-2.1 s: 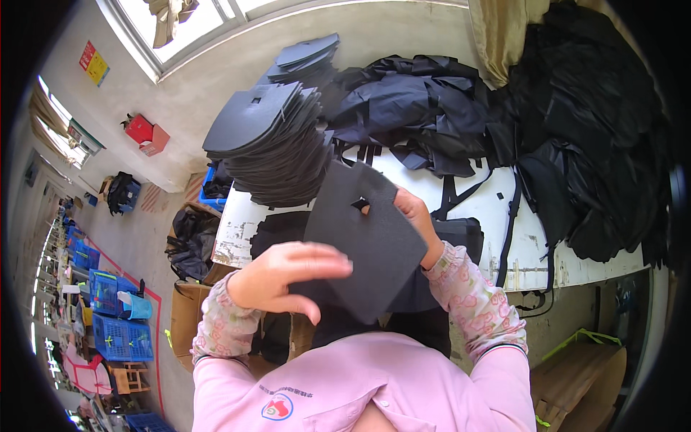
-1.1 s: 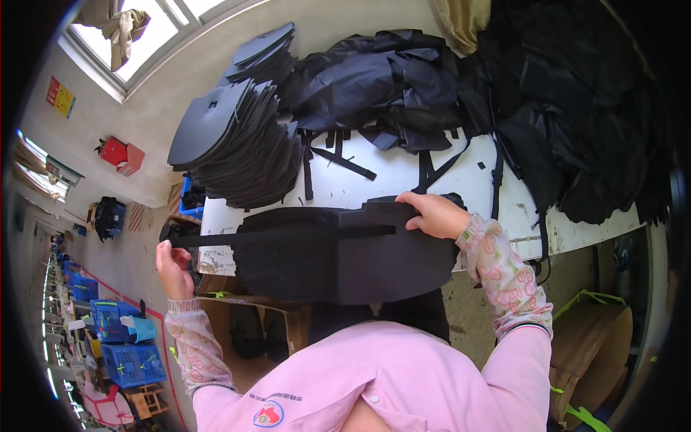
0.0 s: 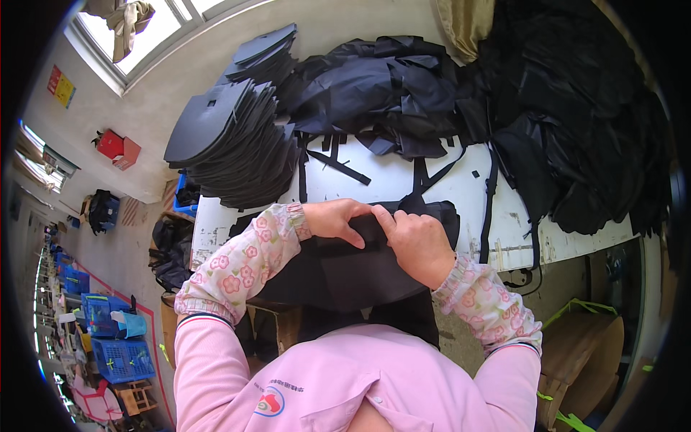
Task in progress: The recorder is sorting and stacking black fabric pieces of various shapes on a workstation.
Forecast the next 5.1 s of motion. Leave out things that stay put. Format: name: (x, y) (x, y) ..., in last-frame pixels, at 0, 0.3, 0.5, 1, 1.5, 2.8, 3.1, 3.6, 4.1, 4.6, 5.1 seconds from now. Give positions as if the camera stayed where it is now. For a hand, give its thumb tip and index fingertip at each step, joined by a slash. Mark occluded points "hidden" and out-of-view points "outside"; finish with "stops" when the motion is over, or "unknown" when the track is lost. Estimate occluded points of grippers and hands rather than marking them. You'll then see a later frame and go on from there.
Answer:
dark gray foam panel with slot: (373, 262) (373, 263) (374, 261) (384, 259) (389, 254) (411, 254) (413, 252) (254, 274) (251, 338) hidden hidden
stack of black fabric pieces: (318, 268) (318, 268) (318, 268) (318, 268) (318, 268) (332, 260) (347, 263) (240, 288) (262, 346) (281, 337) (281, 337)
left hand: (361, 249)/(379, 228) (370, 243)/(393, 214) (368, 240)/(397, 211) (380, 260)/(391, 219) (380, 323)/(396, 273) (293, 266)/(289, 216) (302, 266)/(294, 250) (207, 323)/(201, 315) (249, 373)/(244, 371) (267, 367)/(255, 370) (290, 345)/(290, 347)
right hand: (396, 237)/(381, 208) (396, 241)/(385, 208) (395, 237)/(382, 207) (400, 229)/(400, 204) (421, 210)/(428, 194) (458, 252)/(460, 229) (462, 245)/(463, 222) (270, 271)/(263, 244) (243, 329)/(236, 305) (249, 325)/(244, 308) (277, 313)/(275, 306)

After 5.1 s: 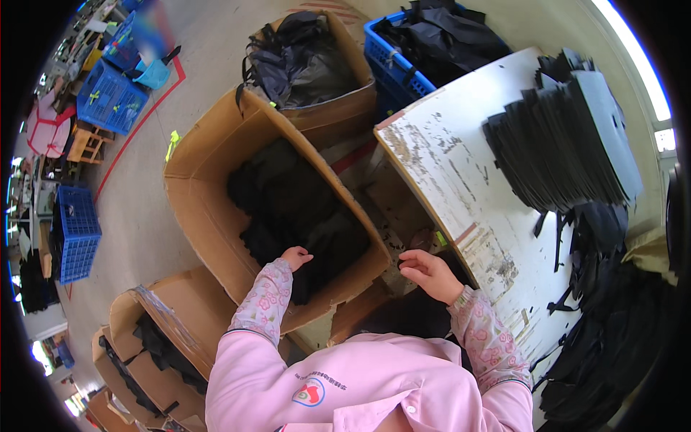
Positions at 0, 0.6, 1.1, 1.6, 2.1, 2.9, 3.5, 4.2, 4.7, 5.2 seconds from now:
black fabric piece with strap: hidden (592, 228) (599, 231) (500, 281) (515, 314) (521, 330) (547, 393) (514, 324) (509, 303) (510, 292)
left hand: (313, 257)/(307, 255) (433, 256)/(437, 253) (563, 240)/(559, 226) (505, 267)/(515, 253) (504, 302)/(517, 306) (486, 334)/(489, 326) (523, 363)/(532, 360) (473, 263)/(483, 238) (492, 229)/(500, 215) (498, 194)/(509, 192)
right hand: (403, 272)/(401, 259) (572, 254)/(573, 250) (576, 252)/(579, 246) (542, 300)/(550, 291) (553, 292)/(557, 285) (563, 319)/(563, 314) outside (534, 357)/(536, 355) (531, 339)/(546, 333) (487, 343)/(518, 312)

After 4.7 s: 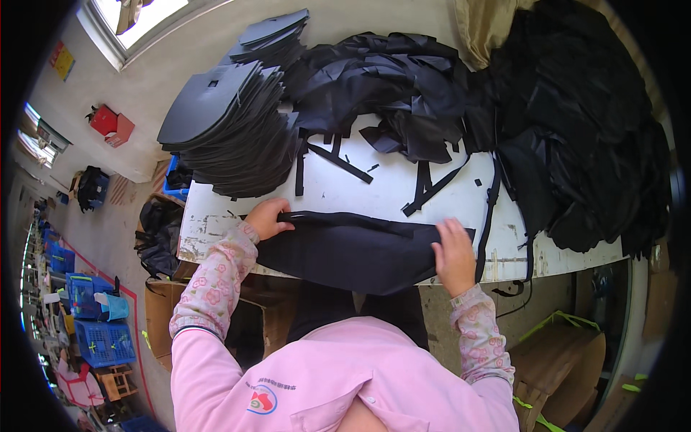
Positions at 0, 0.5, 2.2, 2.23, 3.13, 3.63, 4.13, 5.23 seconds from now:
black fabric piece with strap: (358, 253) (345, 242) (311, 239) (316, 238) (350, 245) (290, 225) (351, 242) (394, 256)
dark gray foam panel with slot: (205, 103) (205, 103) (207, 101) (208, 100) (312, 183) (343, 229) (306, 231) (347, 230)
left hand: (289, 226)/(284, 212) (252, 212)/(250, 205) (203, 141)/(203, 122) (203, 140)/(204, 122) (272, 226)/(275, 212) (297, 273)/(311, 244) (307, 213)/(308, 206) (337, 204)/(338, 199)
right hand: (435, 247)/(442, 227) (393, 294)/(393, 244) (356, 220)/(355, 224) (359, 220)/(358, 223) (357, 196)/(361, 198) (353, 209)/(355, 205) (380, 197)/(371, 180) (384, 264)/(391, 233)

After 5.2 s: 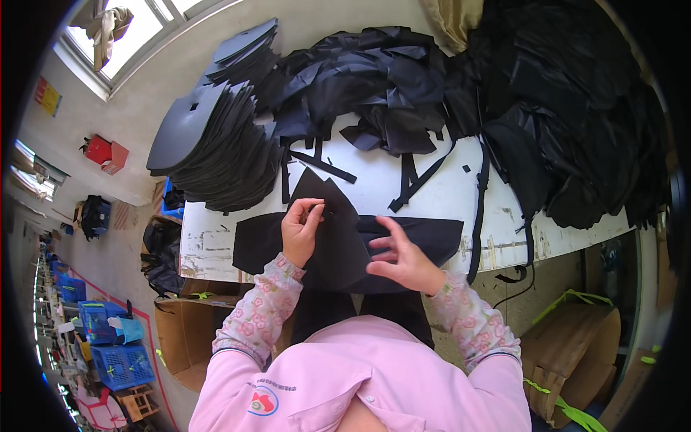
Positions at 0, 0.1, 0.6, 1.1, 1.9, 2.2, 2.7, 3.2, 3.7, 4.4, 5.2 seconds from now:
black fabric piece with strap: (373, 254) (373, 254) (318, 253) (322, 270) stops
dark gray foam panel with slot: (333, 232) (328, 231) (390, 251) (388, 259) (391, 258) (400, 255) (398, 255) (389, 262) stops
black fabric piece with strap: hidden hidden hidden hidden hidden hidden (389, 128) (349, 180) (312, 177) (343, 259) (360, 201)
left hand: (320, 208)/(322, 202) (315, 205)/(317, 199) (196, 229)/(197, 229) (375, 235)/(381, 218) (376, 245)/(393, 220) (384, 266)/(398, 227) (375, 256)/(381, 226) (318, 170)/(329, 167) (256, 189)/(274, 173) (363, 241)/(372, 231) (352, 242)/(349, 219)
right hand: (373, 263)/(378, 230) (364, 252)/(368, 222) (429, 222)/(423, 215) (414, 235)/(414, 213) (421, 227)/(422, 212) (427, 214)/(432, 197) (399, 140)/(404, 135) (370, 204)/(373, 199) (367, 198)/(369, 194) (379, 278)/(391, 257) (415, 189)/(409, 177)

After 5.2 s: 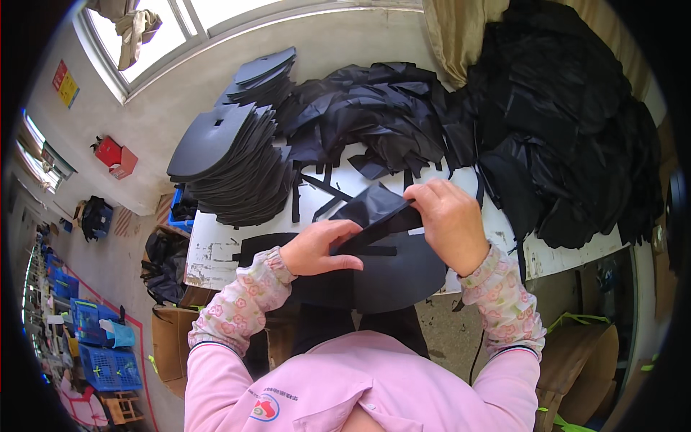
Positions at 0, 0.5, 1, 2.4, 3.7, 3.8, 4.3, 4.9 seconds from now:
black fabric piece with strap: (367, 218) (335, 226) (319, 276) (337, 271) (336, 269) (338, 268) (329, 282) (382, 276)
dark gray foam panel with slot: (209, 140) (209, 140) (209, 140) (209, 140) (277, 181) (285, 186) (335, 241) (338, 254)
left hand: (358, 256)/(356, 235) (321, 213)/(315, 201) (227, 279)/(231, 271) (248, 246)/(249, 232) (249, 217)/(251, 206) (255, 220)/(259, 215) (318, 246)/(310, 209) (332, 251)/(345, 229)
right hand: (415, 208)/(410, 198) (423, 204)/(418, 186) (402, 332)/(401, 323) (382, 275)/(373, 241) (338, 204)/(341, 199) (342, 205)/(345, 202) (342, 224)/(334, 219) (378, 208)/(339, 231)

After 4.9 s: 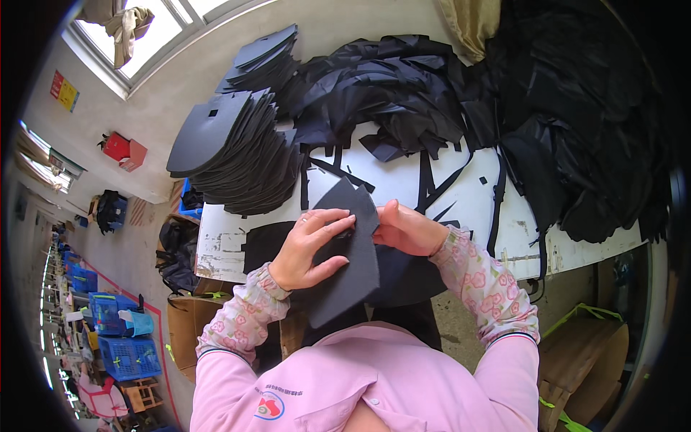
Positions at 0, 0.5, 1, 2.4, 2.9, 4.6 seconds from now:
black fabric piece with strap: (394, 272) (364, 266) (362, 267) (332, 266) stops
dark gray foam panel with slot: (345, 251) (350, 241) (372, 223) (396, 265) (404, 256) (393, 270)
left hand: (340, 246)/(354, 222) (334, 232)/(341, 221) (338, 228)/(346, 218) (384, 251)/(405, 226) (394, 245)/(408, 203) (283, 239)/(315, 258)
right hand: (390, 199)/(348, 222) (404, 226)/(398, 226) (401, 231)/(399, 210) (415, 248)/(412, 215) (420, 238)/(424, 211) (371, 226)/(372, 216)

